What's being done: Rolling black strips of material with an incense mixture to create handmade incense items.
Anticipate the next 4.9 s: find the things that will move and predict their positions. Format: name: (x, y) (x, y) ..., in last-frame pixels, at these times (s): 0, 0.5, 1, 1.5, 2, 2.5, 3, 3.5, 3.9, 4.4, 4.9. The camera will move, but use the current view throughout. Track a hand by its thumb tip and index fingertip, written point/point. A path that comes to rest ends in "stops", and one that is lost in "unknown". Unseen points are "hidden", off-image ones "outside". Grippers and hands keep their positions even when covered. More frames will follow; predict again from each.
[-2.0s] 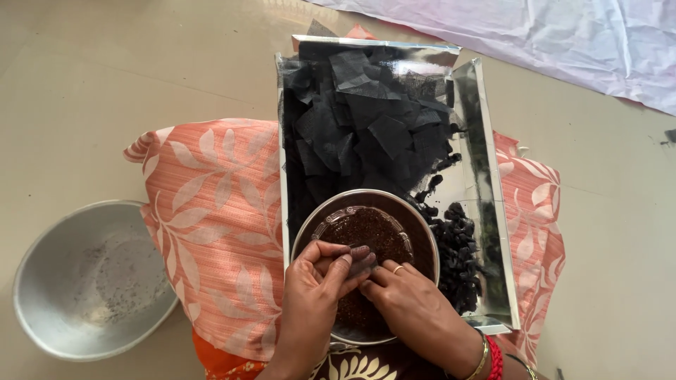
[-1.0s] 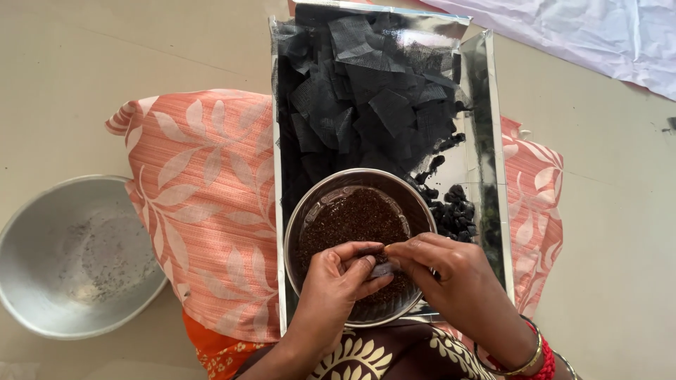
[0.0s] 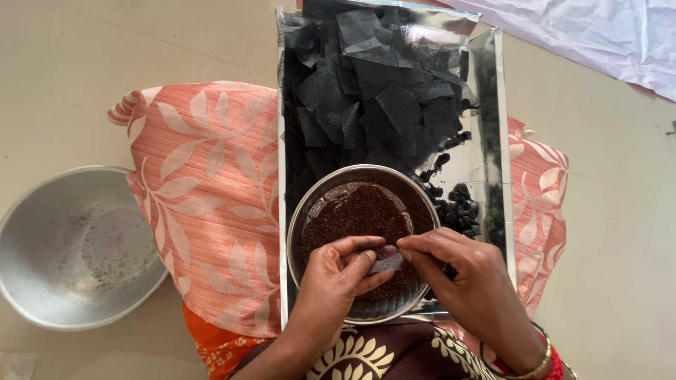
black fabric square: (386, 261) (380, 262) (383, 255) (391, 253) (393, 246) (394, 248) (393, 252) (393, 252) (379, 259) (392, 261) (387, 260)
left hand: (371, 249)/(386, 242) (367, 251)/(382, 247) (374, 252)/(386, 246) (377, 261)/(387, 241) (384, 256)/(384, 245) (393, 263)/(393, 247) (389, 261)/(396, 242) (387, 261)/(392, 248) (377, 262)/(384, 256) (374, 260)/(380, 255) (369, 263)/(373, 255)
right hand: (412, 256)/(406, 241) (395, 280)/(387, 255) (398, 266)/(395, 255) (408, 264)/(407, 255) (400, 260)/(395, 232) (404, 254)/(396, 245) (409, 254)/(399, 247) (405, 252)/(397, 248) (393, 281)/(379, 256) (408, 266)/(414, 257) (409, 263)/(402, 256)

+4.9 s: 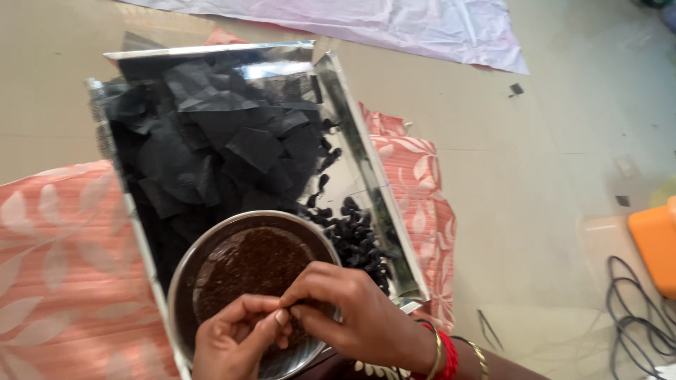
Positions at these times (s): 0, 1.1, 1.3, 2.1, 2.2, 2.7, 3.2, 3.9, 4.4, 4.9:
black fabric square: (288, 311) (287, 320) (297, 321) (293, 315) (296, 316) (307, 318) (297, 326) (315, 321) (315, 327) hidden
left hand: (279, 316)/(282, 305) (284, 322)/(290, 317) (289, 327)/(296, 322) (289, 319)/(296, 314) (292, 320)/(300, 315) (301, 336)/(305, 322) (291, 329)/(296, 324) (307, 330)/(305, 308) (310, 336)/(312, 324) (282, 308)/(288, 286)
right hand: (299, 315)/(293, 309) (301, 337)/(278, 302) (311, 329)/(298, 314) (310, 334)/(286, 302) (318, 329)/(289, 302) (315, 312)/(325, 331) (313, 339)/(295, 308) (320, 328)/(328, 331) (317, 327)/(323, 326) (359, 243)/(355, 219)

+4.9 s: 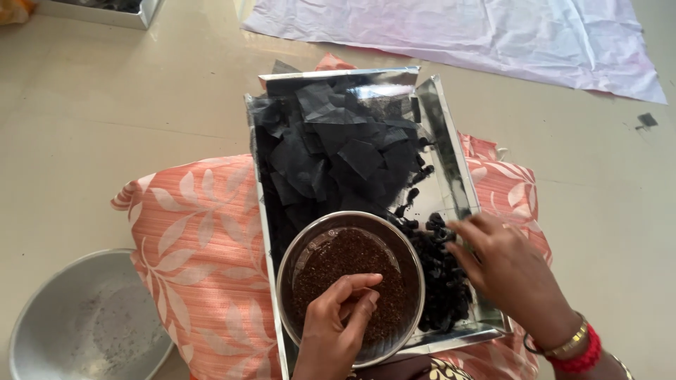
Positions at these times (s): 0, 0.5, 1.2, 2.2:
black fabric square: (360, 157) (365, 150) (346, 291) (362, 296)
left hand: (373, 296)/(379, 278) (372, 295)/(381, 288) (339, 278)/(346, 262) (358, 291)/(373, 283)
right hand: (453, 251)/(450, 228) (365, 174)/(371, 168) (383, 300)/(375, 282) (383, 296)/(369, 283)

